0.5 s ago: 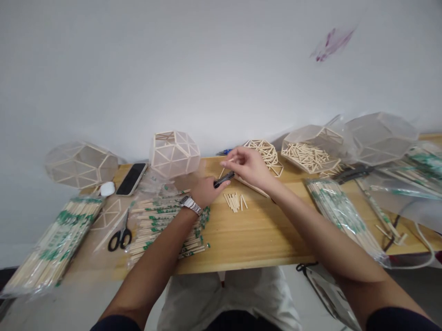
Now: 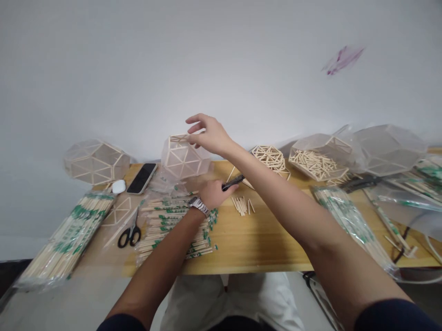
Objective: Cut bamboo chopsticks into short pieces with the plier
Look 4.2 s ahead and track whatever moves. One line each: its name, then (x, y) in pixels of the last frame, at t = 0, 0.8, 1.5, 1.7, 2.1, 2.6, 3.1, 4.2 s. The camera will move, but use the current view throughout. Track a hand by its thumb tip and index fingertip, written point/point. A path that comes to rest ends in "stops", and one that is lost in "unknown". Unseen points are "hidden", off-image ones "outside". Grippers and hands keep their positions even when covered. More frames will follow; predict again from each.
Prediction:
black cutting pliers: (233, 182) (232, 172) (239, 178) (239, 179) (239, 179) (238, 179) (239, 180) (231, 173)
short bamboo piece: hidden (253, 177) (254, 183) (254, 183) (254, 184) (253, 185) (254, 185) (247, 199)
left hand: (238, 185)/(224, 191) (232, 178)/(222, 181) (239, 186)/(226, 180) (238, 185)/(225, 182) (238, 186)/(226, 182) (238, 186)/(224, 185) (239, 187)/(225, 184) (233, 177)/(222, 187)
right hand: (184, 138)/(185, 124) (254, 177)/(251, 173) (253, 180)/(251, 179) (253, 180)/(250, 179) (251, 182)/(250, 182) (251, 181)/(250, 182) (252, 182)/(251, 181) (241, 197)/(245, 198)

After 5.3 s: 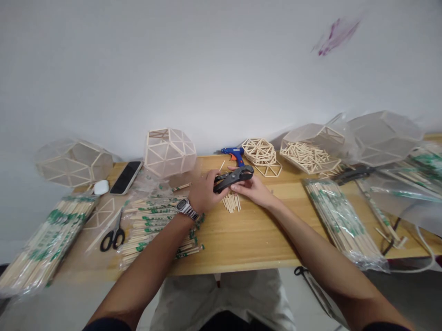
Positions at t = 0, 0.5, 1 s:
black cutting pliers: (233, 177) (245, 174) (257, 171)
left hand: (228, 187)/(221, 175) (231, 193)/(234, 187) (119, 180)/(113, 178)
right hand: (231, 188)/(227, 175) (253, 162)/(244, 166) (262, 159)/(252, 164)

